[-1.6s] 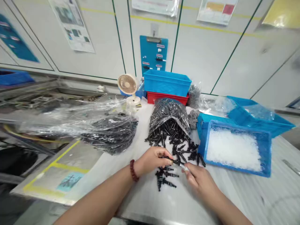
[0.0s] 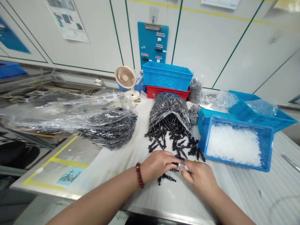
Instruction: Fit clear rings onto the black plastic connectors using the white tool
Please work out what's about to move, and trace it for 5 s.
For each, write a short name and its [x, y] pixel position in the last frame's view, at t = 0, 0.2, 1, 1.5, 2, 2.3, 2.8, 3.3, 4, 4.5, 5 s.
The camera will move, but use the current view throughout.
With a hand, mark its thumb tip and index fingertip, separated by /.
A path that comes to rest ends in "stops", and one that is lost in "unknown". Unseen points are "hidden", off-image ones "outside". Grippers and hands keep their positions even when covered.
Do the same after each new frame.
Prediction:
white pen-shaped tool with metal tip: [184, 167] [185, 167] [183, 163] [185, 165] [186, 166] [191, 159] [185, 154] [186, 159] [182, 165] [183, 164] [188, 162]
black plastic connector: [173, 163] [173, 163] [171, 157] [172, 160] [172, 161] [165, 158] hidden hidden hidden hidden hidden
black plastic connector: hidden hidden hidden hidden hidden hidden [178, 164] [172, 151] [169, 159] [171, 159] [176, 159]
left hand: [179, 165]/[181, 163] [177, 166]/[181, 163] [174, 159]/[178, 160] [176, 164]/[179, 164] [177, 165]/[179, 163] [170, 159]/[169, 166] [177, 165]/[179, 163] [172, 151]/[174, 151] [173, 162]/[175, 161] [175, 162]/[178, 160] [173, 161]/[175, 159]
right hand: [182, 165]/[186, 172] [181, 166]/[187, 172] [186, 166]/[185, 172] [182, 165]/[188, 173] [182, 165]/[189, 170] [189, 160]/[191, 165] [188, 158]/[182, 150] [189, 162]/[189, 167] [184, 167]/[184, 171] [183, 165]/[184, 169] [185, 162]/[182, 157]

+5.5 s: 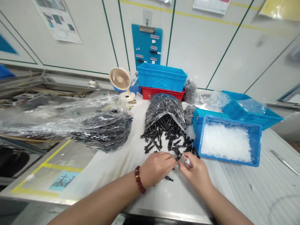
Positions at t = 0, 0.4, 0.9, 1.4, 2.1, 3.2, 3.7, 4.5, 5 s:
white pen-shaped tool with metal tip: [186, 160] [186, 162] [190, 162] [227, 145] [189, 155] [182, 166] [180, 162] [182, 166] [184, 164]
black plastic connector: [176, 159] [177, 159] [178, 159] [174, 158] [172, 151] [171, 162] [167, 156] [170, 162] [170, 162]
left hand: [175, 163]/[172, 167] [177, 166]/[176, 165] [176, 166]/[176, 166] [172, 161]/[172, 164] [169, 153]/[171, 151] [174, 165]/[174, 164] [171, 158]/[174, 159] [173, 162]/[175, 163] [172, 165]/[176, 164]
right hand: [181, 161]/[180, 158] [184, 160]/[180, 161] [185, 161]/[186, 167] [220, 143]/[220, 143] [190, 157]/[185, 155] [177, 164]/[186, 171] [183, 164]/[180, 168] [178, 165]/[185, 171] [179, 163]/[187, 169]

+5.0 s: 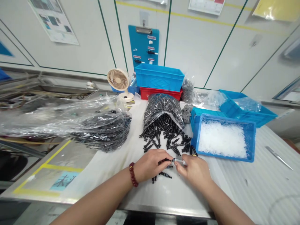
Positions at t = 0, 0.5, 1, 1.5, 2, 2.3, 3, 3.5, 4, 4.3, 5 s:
white pen-shaped tool with metal tip: [182, 162] [183, 155] [176, 160] [195, 159] [189, 160] [190, 154] [185, 156] [186, 157] [174, 158] [181, 151] [186, 150]
left hand: [171, 162]/[174, 162] [166, 159]/[168, 158] [168, 152]/[168, 155] [165, 151]/[168, 152] [174, 161]/[178, 150] [178, 167]/[185, 152] [172, 160]/[179, 151] [176, 167]/[179, 153] [170, 159]/[173, 157] [152, 139]/[153, 136] [154, 139]/[156, 139]
right hand: [177, 161]/[185, 166] [183, 156]/[183, 157] [176, 162]/[174, 156] [206, 149]/[199, 152] [191, 155]/[187, 163] [187, 153]/[185, 162] [183, 155]/[182, 161] [186, 154]/[180, 158] [179, 164]/[177, 157] [184, 156]/[180, 149] [185, 153]/[181, 147]

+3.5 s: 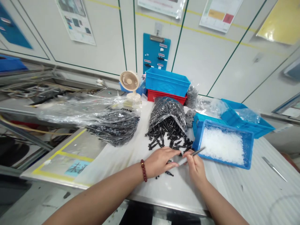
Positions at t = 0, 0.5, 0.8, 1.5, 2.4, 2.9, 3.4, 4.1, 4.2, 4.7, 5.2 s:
white pen-shaped tool with metal tip: [188, 157] [177, 156] [184, 151] [189, 151] [189, 158] [185, 160] [187, 159] [181, 163] stops
black plastic connector: hidden hidden [157, 134] [160, 138] [171, 151] [173, 154] [173, 150] [172, 161] stops
left hand: [178, 165]/[182, 153] [173, 158]/[176, 156] [158, 138]/[159, 135] [159, 139]/[161, 139] [173, 154]/[171, 152] [174, 157]/[172, 155] [172, 150]/[172, 156] [174, 162]/[173, 163] [174, 162]/[172, 163] [175, 160]/[177, 158] [174, 159]/[175, 159]
right hand: [189, 154]/[183, 158] [182, 162]/[181, 156] [186, 156]/[183, 150] [188, 153]/[184, 148] [185, 158]/[192, 165] [184, 160]/[188, 167] [184, 159]/[188, 166] [179, 163]/[182, 167] [179, 163]/[182, 167] [179, 162]/[181, 166] [180, 162]/[183, 168]

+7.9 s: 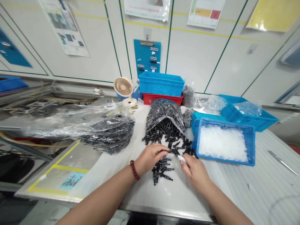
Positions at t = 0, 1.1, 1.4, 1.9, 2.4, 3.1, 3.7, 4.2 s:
white pen-shaped tool with metal tip: [182, 159] [181, 165] stops
black plastic connector: [170, 152] [170, 161] [169, 162] [169, 164] [170, 164] [169, 162] stops
left hand: [166, 152]/[169, 152] [170, 161]/[170, 164] [169, 162]/[169, 164] [172, 166]/[172, 168] [172, 166]/[173, 165] [172, 163]/[174, 163] stops
right hand: [182, 160]/[183, 166] [180, 166]/[183, 170] [179, 167]/[182, 171] [178, 168]/[181, 172] [176, 166]/[182, 172] [179, 166]/[181, 170] stops

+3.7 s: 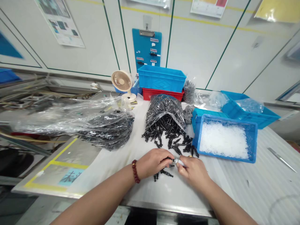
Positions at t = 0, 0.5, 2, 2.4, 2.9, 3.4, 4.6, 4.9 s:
white pen-shaped tool with metal tip: [180, 162] [180, 161] [186, 163] [186, 163] [187, 161] [187, 162] [198, 154] [220, 152]
black plastic connector: [169, 159] [169, 158] [174, 159] [173, 157] [174, 158] [176, 158] [178, 160] [174, 158]
left hand: [172, 161]/[174, 161] [171, 159]/[173, 160] [173, 161]/[176, 161] [172, 159]/[172, 162] [172, 161]/[175, 162] [175, 164]/[174, 166] [174, 164]/[175, 167] [172, 160]/[174, 161]
right hand: [178, 163]/[181, 168] [180, 163]/[181, 167] [179, 162]/[175, 160] [180, 160]/[175, 156] [181, 158]/[178, 155] [183, 160]/[180, 159] [192, 154]/[192, 159] [212, 147]/[210, 150]

